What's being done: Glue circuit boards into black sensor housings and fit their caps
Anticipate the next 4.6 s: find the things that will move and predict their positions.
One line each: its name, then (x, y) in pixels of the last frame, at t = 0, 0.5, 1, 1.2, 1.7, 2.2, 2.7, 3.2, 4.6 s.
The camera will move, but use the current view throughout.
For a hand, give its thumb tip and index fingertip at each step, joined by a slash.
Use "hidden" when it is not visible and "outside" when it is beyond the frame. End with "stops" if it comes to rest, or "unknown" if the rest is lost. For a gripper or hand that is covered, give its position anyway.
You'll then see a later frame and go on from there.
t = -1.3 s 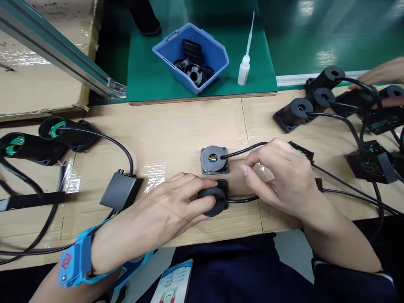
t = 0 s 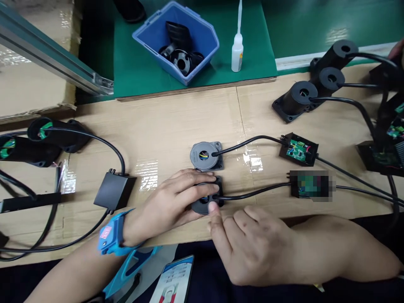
black capped sensor housing with cable and driver box: (205, 156) (205, 156) (205, 156) (205, 156) (205, 156) (205, 156) (204, 148) (253, 104) (349, 73)
black capped sensor housing with cable and driver box: (207, 197) (198, 213) (193, 229) (192, 233) (188, 222) (191, 202) (196, 180) (237, 129) (331, 103)
left hand: (210, 212)/(217, 189) (196, 220)/(214, 185) (194, 248)/(210, 201) (193, 251)/(208, 207) (198, 251)/(186, 176) (201, 224)/(195, 172) (199, 193)/(197, 164) (234, 147)/(246, 109) (329, 131)/(348, 67)
right hand: (214, 224)/(215, 216) (209, 247)/(219, 242) (203, 237)/(207, 205) (204, 248)/(202, 218) (198, 229)/(202, 210) (192, 236)/(185, 211) (197, 202)/(203, 168) (288, 193)/(329, 150) (339, 40)/(342, 24)

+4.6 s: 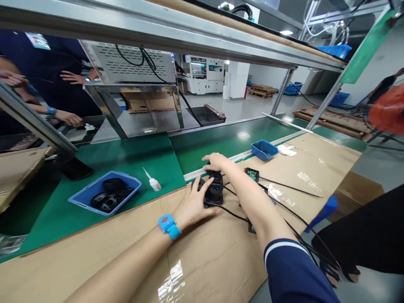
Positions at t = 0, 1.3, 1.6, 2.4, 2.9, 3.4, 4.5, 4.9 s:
black capped sensor housing with cable and driver box: (213, 179) (228, 176) (194, 202) hidden hidden hidden hidden hidden
black capped sensor housing with cable and driver box: (213, 194) (229, 186) hidden hidden hidden hidden hidden hidden
black sensor housing with green board and cabled box: outside outside outside outside outside outside (61, 283) (135, 237)
black sensor housing with green board and cabled box: outside outside outside outside outside outside outside (107, 298)
left hand: (216, 212)/(210, 178) (227, 197)/(229, 171) (188, 268)/(189, 222) unknown
right hand: (204, 167)/(205, 160) (232, 182)/(232, 168) (185, 250)/(184, 226) unknown

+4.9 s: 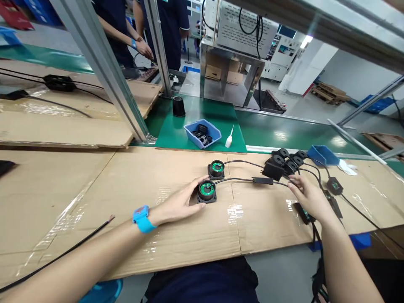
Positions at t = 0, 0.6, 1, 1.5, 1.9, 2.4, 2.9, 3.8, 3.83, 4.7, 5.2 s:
black sensor housing with green board and cabled box: (217, 169) (217, 169) (217, 169) (216, 170) (204, 188) stops
black sensor housing with green board and cabled box: (206, 191) (207, 193) (207, 198) (206, 207) (206, 207) (206, 207) (206, 207) (206, 207) (206, 207) (202, 210) (199, 209)
white glue bottle with long nozzle: (229, 141) (229, 141) (229, 141) (229, 141) (229, 141) (229, 141) (228, 141) (238, 169) (240, 169) (248, 173) (243, 187)
left hand: (205, 204)/(210, 177) (208, 204)/(206, 196) (210, 209)/(203, 202) (213, 174)/(219, 158) (203, 194)/(205, 181) (201, 176)/(201, 175) (198, 131)/(202, 129) (182, 170)/(171, 169) (183, 169)/(172, 168) (203, 218)/(206, 196) (202, 220)/(201, 198)
right hand: (289, 182)/(289, 178) (223, 188)/(224, 187) (227, 199)/(228, 197) (231, 162)/(230, 164) (216, 176)/(215, 174) (222, 168)/(223, 164) (226, 144)/(229, 136) (239, 158)/(233, 164) (241, 158)/(235, 164) (249, 168)/(248, 170) (237, 184)/(234, 186)

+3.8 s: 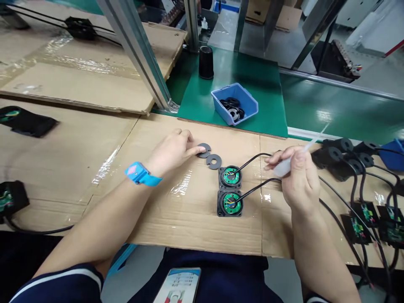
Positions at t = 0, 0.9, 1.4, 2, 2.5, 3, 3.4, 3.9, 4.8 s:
black sensor housing with green board and cabled box: (230, 203) (226, 207) (224, 208) (223, 210) (223, 209) (222, 209) (220, 209) (228, 209) (232, 214)
white glue bottle with long nozzle: (286, 166) (302, 177) (293, 196) (283, 202) (281, 202) (281, 200) (281, 201) (280, 190) (268, 192)
left hand: (206, 149)/(194, 146) (226, 216)/(233, 192) (225, 218)/(229, 199) (224, 220)/(227, 201) (225, 218)/(228, 199) (225, 219)/(228, 194) (223, 223)/(223, 188) (226, 225)/(230, 193) (230, 227)/(233, 198)
right hand: (297, 152)/(281, 157) (315, 175)/(305, 172) (288, 195)/(278, 192) (272, 204)/(266, 196) (271, 203)/(265, 196) (270, 199)/(265, 195) (267, 202)/(267, 195) (275, 186)/(267, 189) (255, 193)/(257, 193)

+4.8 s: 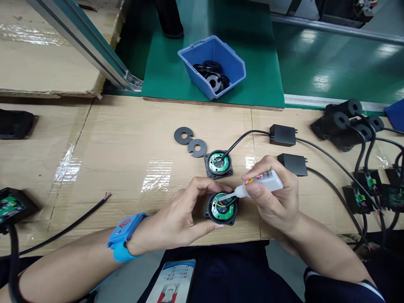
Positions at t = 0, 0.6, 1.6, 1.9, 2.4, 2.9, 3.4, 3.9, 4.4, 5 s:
black sensor housing with green board and cabled box: (218, 163) (215, 166) (212, 178) (213, 178) (221, 178) (222, 179) (222, 171) stops
white glue bottle with long nozzle: (261, 183) (294, 159) (274, 164) (274, 163) (264, 166) (260, 161) (291, 111) (262, 81) stops
black notched ring cap: (197, 148) (197, 148) (197, 148) (197, 148) (197, 148) (197, 148) (196, 148) (180, 156) (216, 210) (200, 216)
left hand: (220, 225)/(219, 192) (223, 177)/(217, 153) (214, 187)/(215, 162) (216, 189)/(217, 163) (224, 193)/(226, 164) (225, 193)/(226, 164) (191, 156)/(195, 147) (181, 163)/(181, 159) (219, 218)/(209, 216) (198, 230)/(196, 219)
right hand: (243, 187)/(247, 184) (289, 148)/(279, 156) (260, 158)/(259, 161) (264, 155)/(261, 157) (250, 162)/(249, 161) (246, 158)/(248, 159) (290, 106)/(286, 102) (257, 88)/(277, 66) (244, 196)/(246, 193) (254, 208)/(260, 209)

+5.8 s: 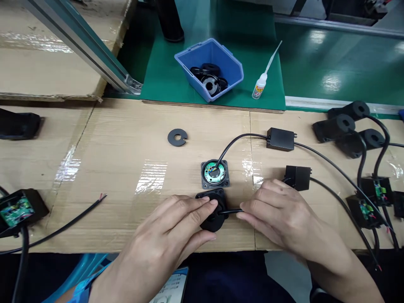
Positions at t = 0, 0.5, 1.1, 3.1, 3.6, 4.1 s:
left hand: (212, 234)/(218, 203) (212, 233)/(220, 205) (195, 232)/(217, 209) outside/(68, 208) unknown
right hand: (245, 214)/(254, 218) (244, 215)/(256, 221) (222, 248)/(219, 224) (249, 228)/(234, 217) (227, 235)/(221, 220) (227, 239)/(220, 220)

